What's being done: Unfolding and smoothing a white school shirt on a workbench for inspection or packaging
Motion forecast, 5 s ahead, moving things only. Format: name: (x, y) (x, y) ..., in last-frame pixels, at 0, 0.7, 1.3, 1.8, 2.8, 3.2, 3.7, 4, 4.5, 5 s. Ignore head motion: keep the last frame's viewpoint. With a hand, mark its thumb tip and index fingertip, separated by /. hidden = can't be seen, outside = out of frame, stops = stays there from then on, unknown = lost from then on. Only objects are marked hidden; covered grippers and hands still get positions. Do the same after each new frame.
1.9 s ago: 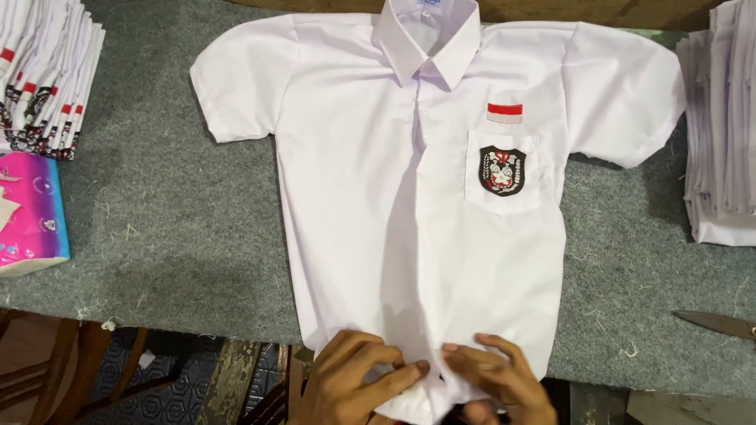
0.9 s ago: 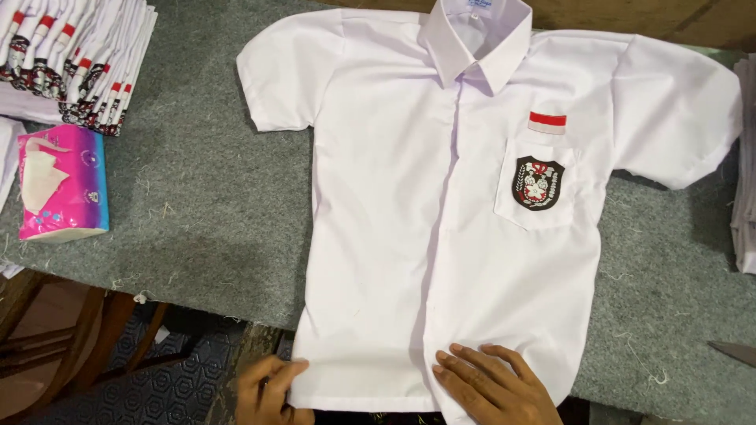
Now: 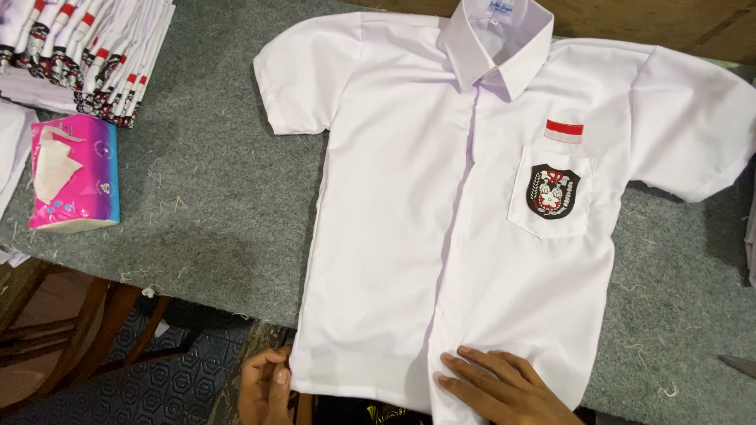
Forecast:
white short-sleeved school shirt: (461, 218) (459, 214) (458, 208) (457, 206) (453, 206) (454, 206) (452, 202) (452, 203) (460, 200) (458, 206)
left hand: (288, 375)/(288, 363) (303, 358)/(300, 354) (294, 365)/(293, 394) (295, 376)/(295, 406) (301, 359)/(293, 367) (292, 334)/(293, 353) (302, 334)/(301, 338) (299, 327)/(301, 335) (301, 330)/(300, 342) (295, 335)/(302, 347)
right hand: (472, 420)/(446, 377) (341, 159)/(313, 161) (338, 136)/(326, 147) (331, 137)/(323, 143) (251, 233)/(304, 210) (254, 227)/(296, 208) (266, 181)/(301, 157) (274, 170)/(312, 154) (256, 181)/(273, 174) (316, 257)/(292, 206)

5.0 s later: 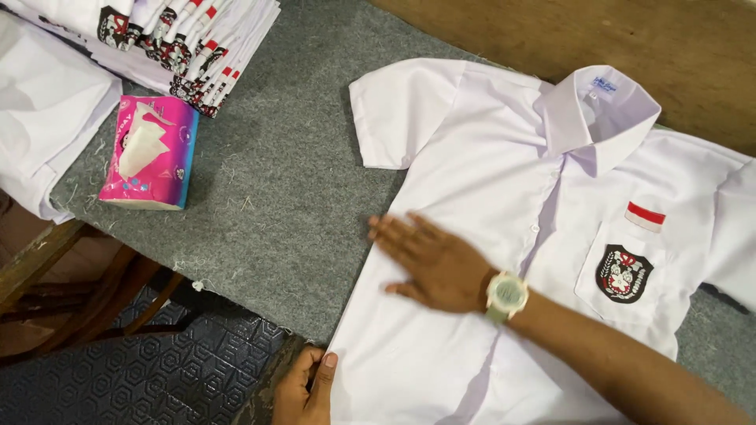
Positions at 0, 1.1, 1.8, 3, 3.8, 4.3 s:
white short-sleeved school shirt: (522, 266) (524, 261) (531, 265) (524, 262) (536, 272) (530, 271)
left hand: (333, 358)/(336, 371) (364, 126)/(354, 134) (459, 99)/(450, 74) (389, 64)/(381, 20) (581, 278)/(574, 250) (487, 407)/(479, 370)
right hand: (383, 291)/(367, 233) (444, 167)/(471, 109) (479, 150)/(504, 107) (477, 153)/(501, 109) (602, 128)/(600, 118) (597, 132)/(598, 123)

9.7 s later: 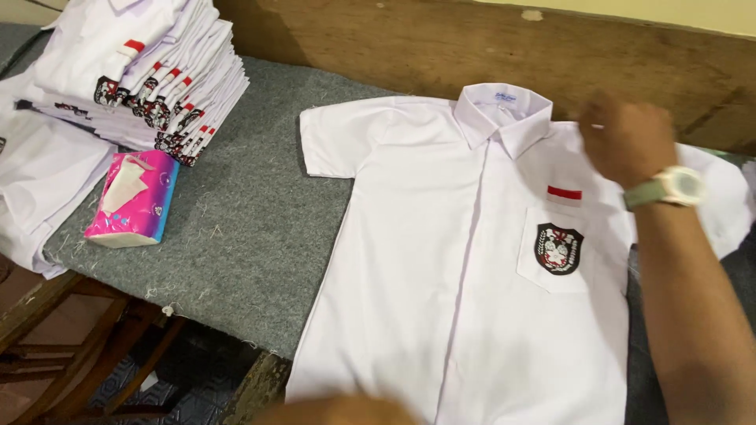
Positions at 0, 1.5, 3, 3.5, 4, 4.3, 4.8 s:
white short-sleeved school shirt: (467, 257) (470, 250) (488, 256) (486, 260) (491, 260) (488, 249) (484, 247)
left hand: outside/(403, 417) (320, 97)/(307, 89) (484, 418)/(512, 371) (485, 403)/(510, 390) (499, 224)/(492, 201) (494, 239)/(494, 224) (489, 264)/(485, 253)
right hand: (588, 117)/(592, 116) (664, 142)/(675, 146) (502, 184)/(500, 195) (496, 185)/(500, 196) (501, 169)/(500, 193) (516, 177)/(500, 177) (506, 178)/(495, 160)

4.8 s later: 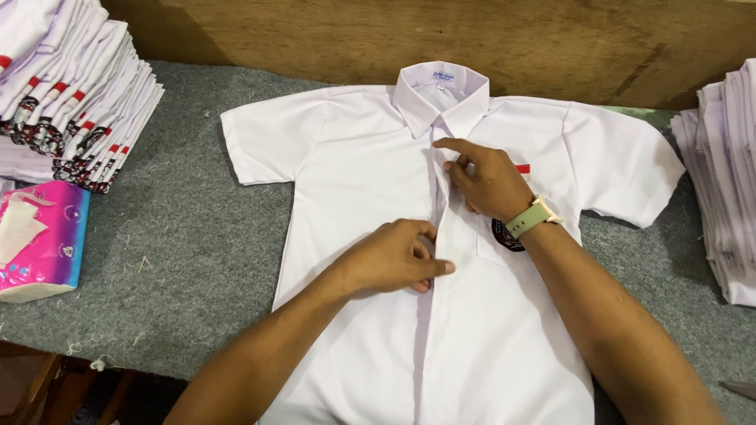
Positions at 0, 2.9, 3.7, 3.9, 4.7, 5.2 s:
left hand: (444, 265)/(440, 252) outside (419, 183)/(439, 170) (420, 181)/(438, 165) (431, 171)/(430, 168) (433, 174)/(431, 166)
right hand: (452, 168)/(439, 150) (446, 155)/(440, 135) (447, 170)/(450, 173) stops

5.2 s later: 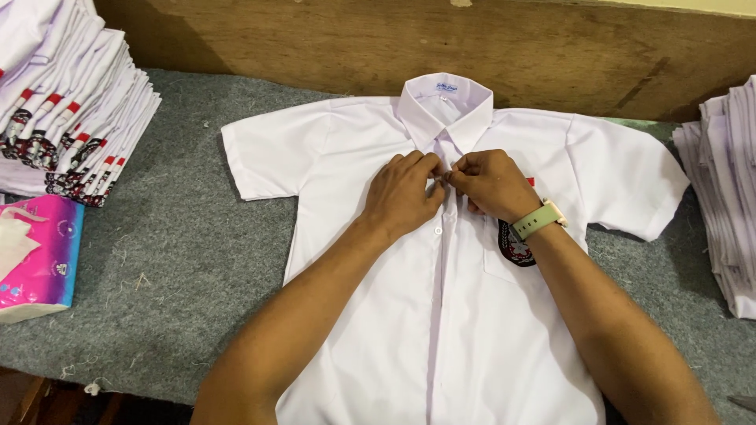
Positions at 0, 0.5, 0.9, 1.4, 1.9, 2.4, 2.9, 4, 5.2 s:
left hand: (438, 186)/(436, 178) (436, 182)/(441, 175) (434, 181)/(442, 175) (435, 183)/(441, 178) (435, 182)/(441, 177) (435, 183)/(441, 175) (435, 175)/(440, 173) (438, 175)/(440, 171) (439, 176)/(437, 159)

